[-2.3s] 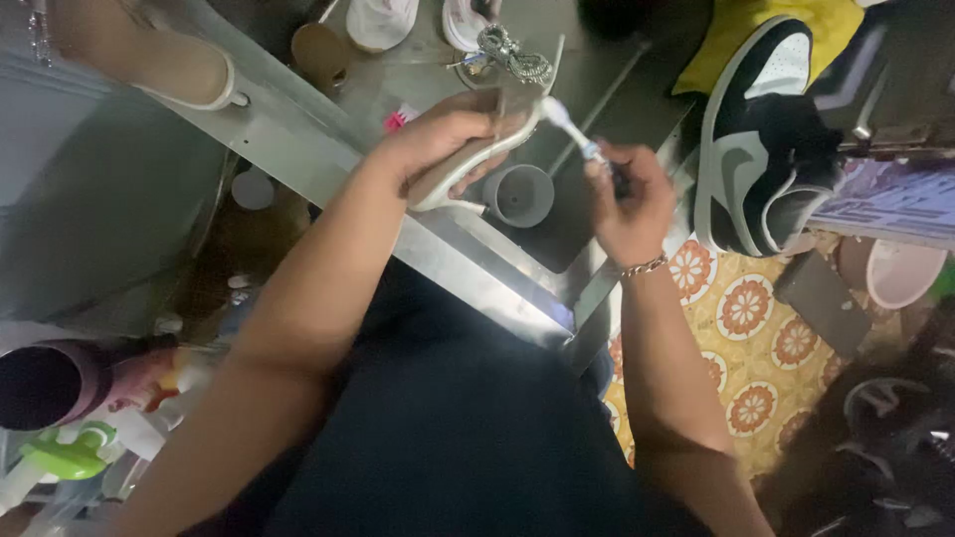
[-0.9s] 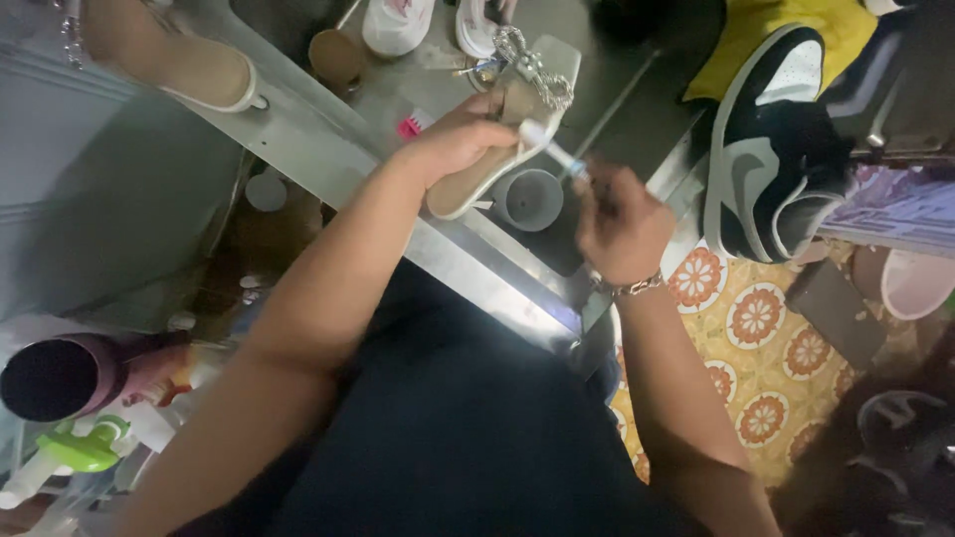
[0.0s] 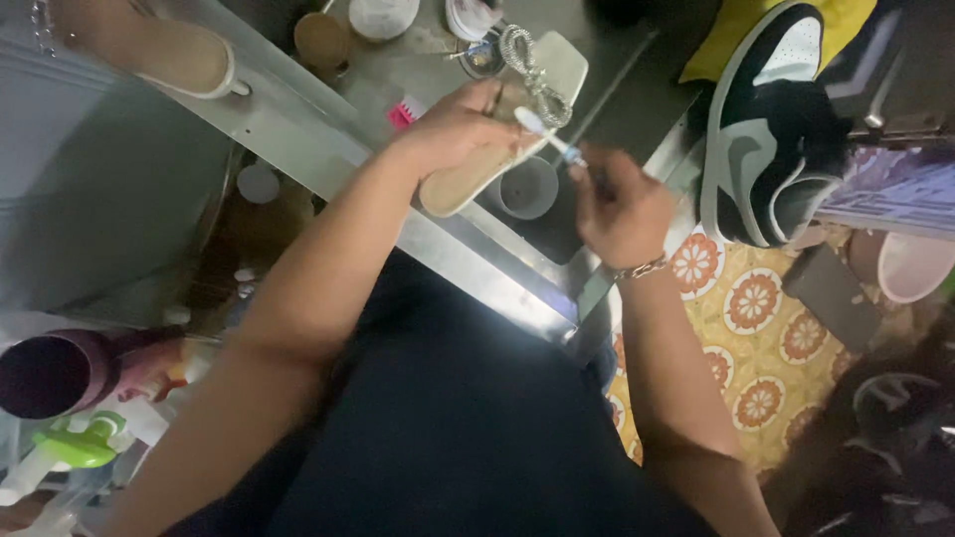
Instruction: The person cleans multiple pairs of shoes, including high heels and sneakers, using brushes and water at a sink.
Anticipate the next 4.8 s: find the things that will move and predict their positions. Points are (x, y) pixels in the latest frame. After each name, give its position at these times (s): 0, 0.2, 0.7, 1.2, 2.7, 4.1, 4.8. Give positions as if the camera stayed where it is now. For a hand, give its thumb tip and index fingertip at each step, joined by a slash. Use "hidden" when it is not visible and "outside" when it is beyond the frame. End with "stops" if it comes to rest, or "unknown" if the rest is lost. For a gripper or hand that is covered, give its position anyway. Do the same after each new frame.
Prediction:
beige high-heel sandal with rhinestone bow: (504, 131) (500, 115) (475, 99) (485, 99) (474, 77) (576, 44) (578, 46)
white and blue toothbrush: (561, 146) (597, 168) (581, 153) (566, 138) (562, 94) hidden hidden
left hand: (514, 141)/(521, 105) (517, 121)/(522, 84) (482, 108)/(500, 78) (465, 34)/(505, 73) (430, 13)/(502, 41) outside outside
right hand: (575, 173)/(589, 165) (604, 188)/(613, 175) (521, 210)/(518, 196) (579, 176)/(583, 149) (566, 131)/(581, 94) outside outside

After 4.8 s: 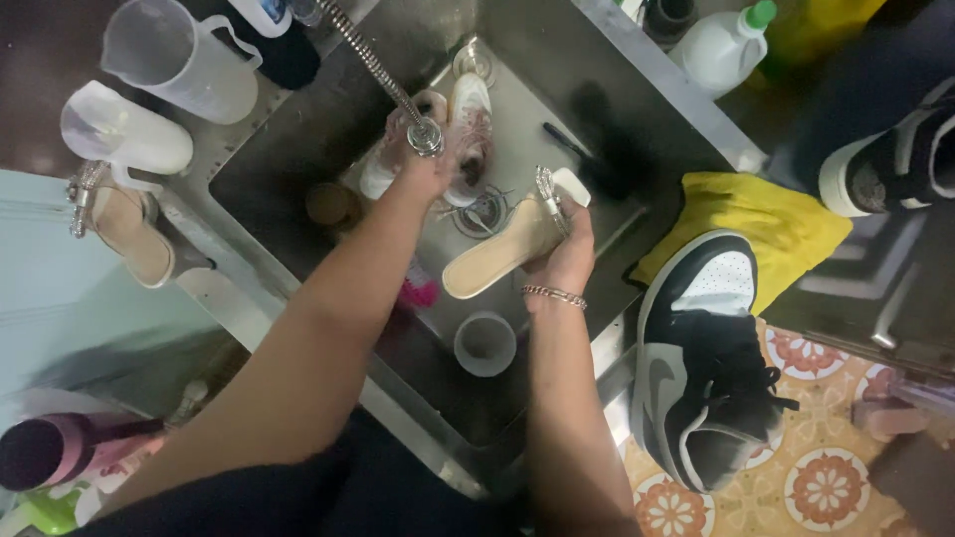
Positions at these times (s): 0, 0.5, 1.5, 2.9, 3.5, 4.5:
beige high-heel sandal with rhinestone bow: (516, 239) (521, 236) (502, 246) (502, 215) (512, 194) (514, 186)
chrome flexible faucet sprayer: (425, 137) (425, 137) (477, 136) (486, 117) stops
left hand: (453, 133)/(464, 143) (446, 106)/(451, 123) (483, 156)/(478, 112) (493, 143)/(507, 112) (499, 141)/(498, 95) (495, 143)/(507, 109)
right hand: (572, 200)/(553, 186) (578, 198)/(562, 186) (540, 203)/(524, 192) (569, 163)/(526, 156) (577, 163)/(534, 155) (582, 156)/(543, 149)

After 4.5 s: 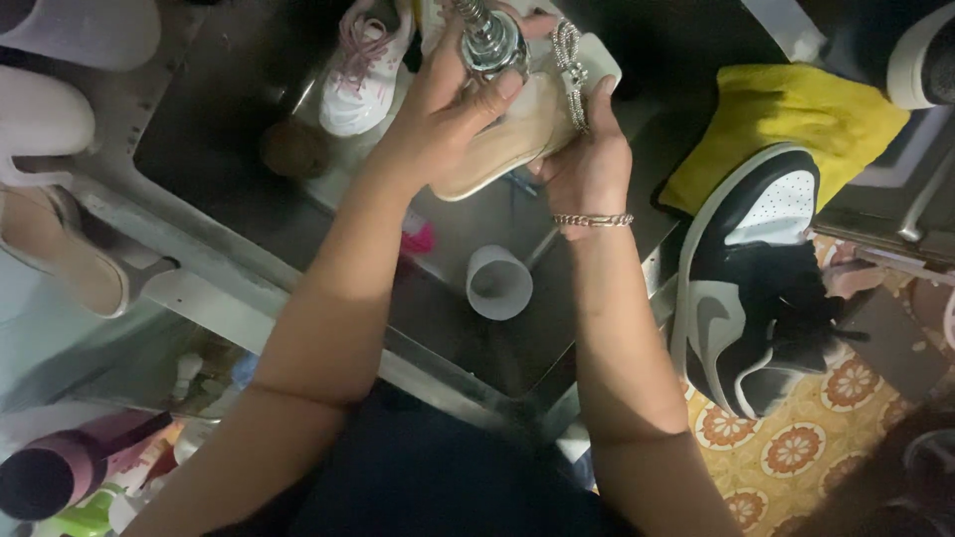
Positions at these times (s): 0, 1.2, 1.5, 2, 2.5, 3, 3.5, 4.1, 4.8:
beige high-heel sandal with rhinestone bow: (522, 122) (520, 121) (525, 124) (536, 114) (536, 115) (571, 83) (517, 101) (509, 106) (534, 92)
left hand: (516, 86)/(522, 27) (500, 85)/(520, 30) (499, 65)/(513, 10) (491, 64)/(505, 17) (493, 62)/(504, 20) (495, 70)/(499, 31) (490, 100)/(473, 28) (472, 81)/(457, 30) (470, 63)/(454, 30)
right hand: (610, 78)/(553, 69) (611, 79)/(553, 58) (608, 85)/(551, 69) (607, 77)/(548, 66) (597, 80)/(569, 62) (592, 92)/(598, 53) (563, 104)/(557, 73) (554, 97)/(539, 73) (609, 87)/(603, 63)

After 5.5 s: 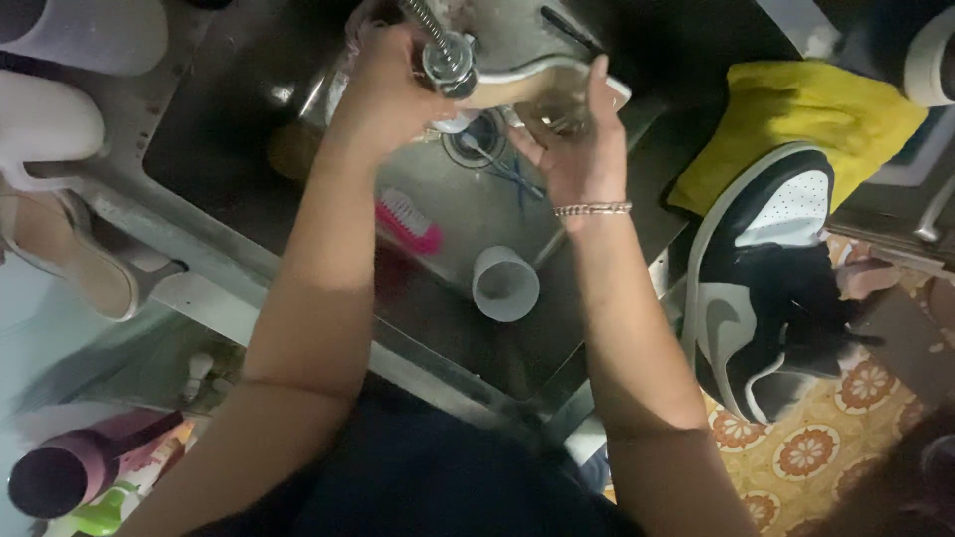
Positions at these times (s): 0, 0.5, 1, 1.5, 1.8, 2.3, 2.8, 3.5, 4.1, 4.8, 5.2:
beige high-heel sandal with rhinestone bow: (522, 87) (494, 118) (450, 145) (470, 137) (485, 144) (429, 202) (421, 195) (428, 248) (466, 366) (482, 470) (466, 484)
pink scrub brush: (407, 222) (407, 222) (407, 222) (407, 222) (407, 222) (460, 228) (508, 234) (540, 307) (595, 435) (580, 480) (522, 492)
chrome flexible faucet sprayer: (449, 63) (449, 63) (473, 67) (468, 57) (439, 63) stops
left hand: (458, 103)/(453, 44) (466, 122)/(448, 67) (485, 129)/(470, 61) (490, 111)/(460, 41) (520, 151)/(472, 132) (433, 216)/(453, 217) (420, 219)/(446, 184) (372, 205)/(459, 230) (424, 309)/(494, 353) (458, 425)/(512, 432) (461, 434)/(512, 431)
right hand: (609, 72)/(565, 64) (566, 109)/(563, 87) (521, 76)/(474, 85) (563, 59)/(487, 67) (586, 60)/(518, 52) (449, 178)/(464, 166) (496, 200)/(497, 197) (499, 266)/(509, 270) (570, 423)/(610, 381) (527, 480)/(572, 463) (515, 488)/(546, 470)

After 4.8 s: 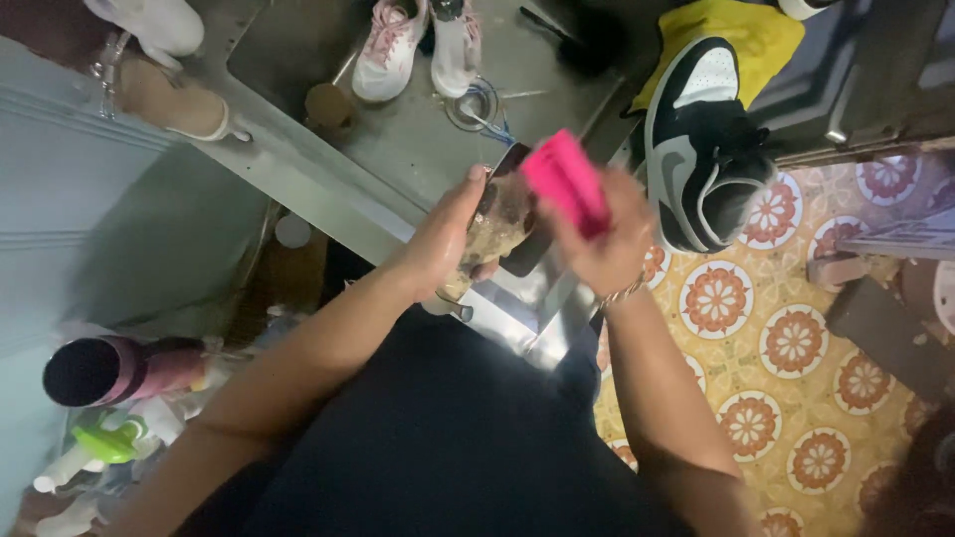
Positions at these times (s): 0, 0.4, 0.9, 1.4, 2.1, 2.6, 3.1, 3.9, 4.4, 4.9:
beige high-heel sandal with rhinestone bow: (492, 227) (481, 239) (491, 222) (499, 212) (494, 224) (492, 205) (481, 217) (490, 227) (486, 254) (487, 255)
pink scrub brush: (566, 182) (527, 197) (562, 154) (574, 149) (502, 212) (493, 231) (544, 204) (575, 192) (550, 217) (513, 250)
left hand: (475, 166)/(514, 202) (477, 170)/(515, 202) (473, 171)/(508, 205) (459, 175)/(505, 192) (458, 196)/(502, 191) (445, 180)/(502, 207) (440, 169)/(497, 208) (465, 181)/(510, 212) (464, 199)/(521, 226) (462, 211)/(512, 234)
right hand: (528, 214)/(560, 185) (518, 210)/(541, 187) (521, 188)/(554, 168) (521, 185)/(551, 157) (500, 210)/(532, 175) (493, 234)/(513, 199) (501, 245)/(530, 205) (527, 246)/(544, 195) (520, 256)/(536, 214) (509, 253)/(535, 205)

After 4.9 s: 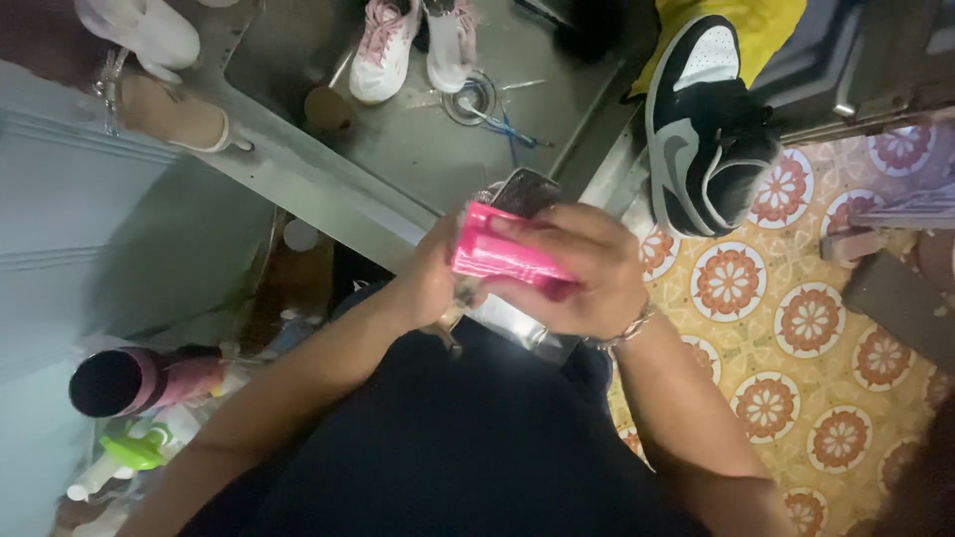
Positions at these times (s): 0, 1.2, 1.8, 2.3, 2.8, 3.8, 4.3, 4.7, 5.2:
pink scrub brush: (510, 251) (556, 227) (580, 189) (554, 210) (513, 257) (585, 202) (574, 242) (575, 215) (550, 245)
left hand: (462, 212)/(513, 232) (452, 208)/(500, 231) (467, 220)/(506, 230) (471, 227)/(512, 222) (460, 231)/(505, 235) (479, 238)/(517, 224) (477, 232)/(516, 229) (478, 217)/(518, 230) (459, 198)/(503, 214)
right hand: (510, 251)/(534, 202) (531, 265)/(550, 236) (529, 246)/(555, 214) (527, 248)/(548, 227) (512, 249)/(537, 227) (542, 246)/(582, 225) (540, 270)/(561, 230) (538, 267)/(552, 231) (524, 273)/(533, 240)

